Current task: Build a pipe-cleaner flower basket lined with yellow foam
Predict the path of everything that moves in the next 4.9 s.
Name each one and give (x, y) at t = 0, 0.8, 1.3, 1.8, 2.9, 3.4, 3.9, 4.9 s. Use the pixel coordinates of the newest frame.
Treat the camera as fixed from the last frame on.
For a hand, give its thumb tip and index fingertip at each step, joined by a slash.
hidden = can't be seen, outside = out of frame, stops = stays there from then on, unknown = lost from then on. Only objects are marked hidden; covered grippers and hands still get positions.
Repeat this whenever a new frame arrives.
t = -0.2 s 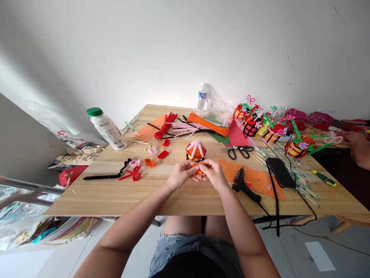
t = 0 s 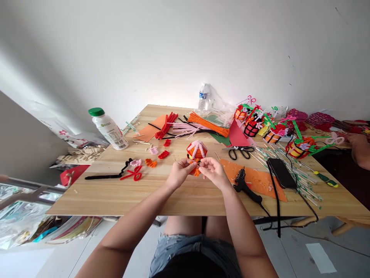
orange pipe-cleaner flower: (197, 171) (196, 172) (197, 176) (198, 173) (197, 172) (197, 173) (195, 163) (206, 176)
left hand: (199, 163)/(196, 165) (201, 168)/(198, 169) (201, 175)/(198, 173) (200, 171)/(198, 170) (200, 171)/(197, 168) (200, 171)/(197, 168) (196, 163)/(187, 156) (207, 175)/(204, 167)
right hand: (199, 168)/(201, 163) (200, 168)/(198, 166) (199, 168)/(196, 169) (200, 170)/(199, 171) (199, 169)/(198, 165) (198, 169)/(198, 167) (204, 160)/(202, 161) (249, 194)/(247, 182)

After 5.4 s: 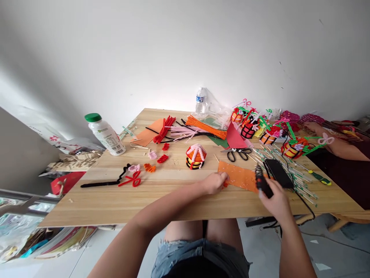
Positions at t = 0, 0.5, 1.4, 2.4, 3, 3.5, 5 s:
orange pipe-cleaner flower: (225, 184) (216, 184) (193, 170) stops
black hot glue gun: (262, 182) (251, 164) (214, 166) (215, 165) (215, 165) (215, 165) (213, 171)
short wooden stick: hidden (242, 166) (210, 172) (210, 170) (210, 170) (208, 176) (200, 180)
left hand: (221, 184)/(227, 182) (212, 184)/(217, 185) (190, 170)/(194, 169) (190, 172)/(196, 171) stops
right hand: (262, 190)/(260, 179) (248, 169)/(239, 165) (211, 168)/(210, 174) (210, 167)/(212, 176) (211, 168)/(212, 176) (211, 168)/(213, 178) (211, 174)/(210, 178)

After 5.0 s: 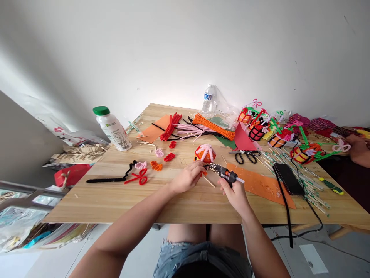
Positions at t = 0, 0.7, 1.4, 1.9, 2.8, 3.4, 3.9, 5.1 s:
orange pipe-cleaner flower: (203, 173) (204, 171) (208, 183) (208, 174) (208, 164) (209, 159) (208, 157) (207, 156)
black hot glue gun: (225, 175) (243, 181) (248, 181) stops
left hand: (201, 173)/(207, 173) (207, 170)/(201, 165) (211, 183)/(206, 170) (206, 170)/(205, 168) (207, 165)/(207, 163) (207, 157)/(210, 154) (207, 157)/(212, 150) (206, 159)/(211, 151)
right hand: (222, 178)/(220, 181) (244, 185)/(244, 175) (208, 177)/(204, 179) (213, 170)/(210, 173) (213, 162)/(212, 163) (213, 157)/(211, 158) (212, 156)/(210, 156) (211, 155)/(207, 150)

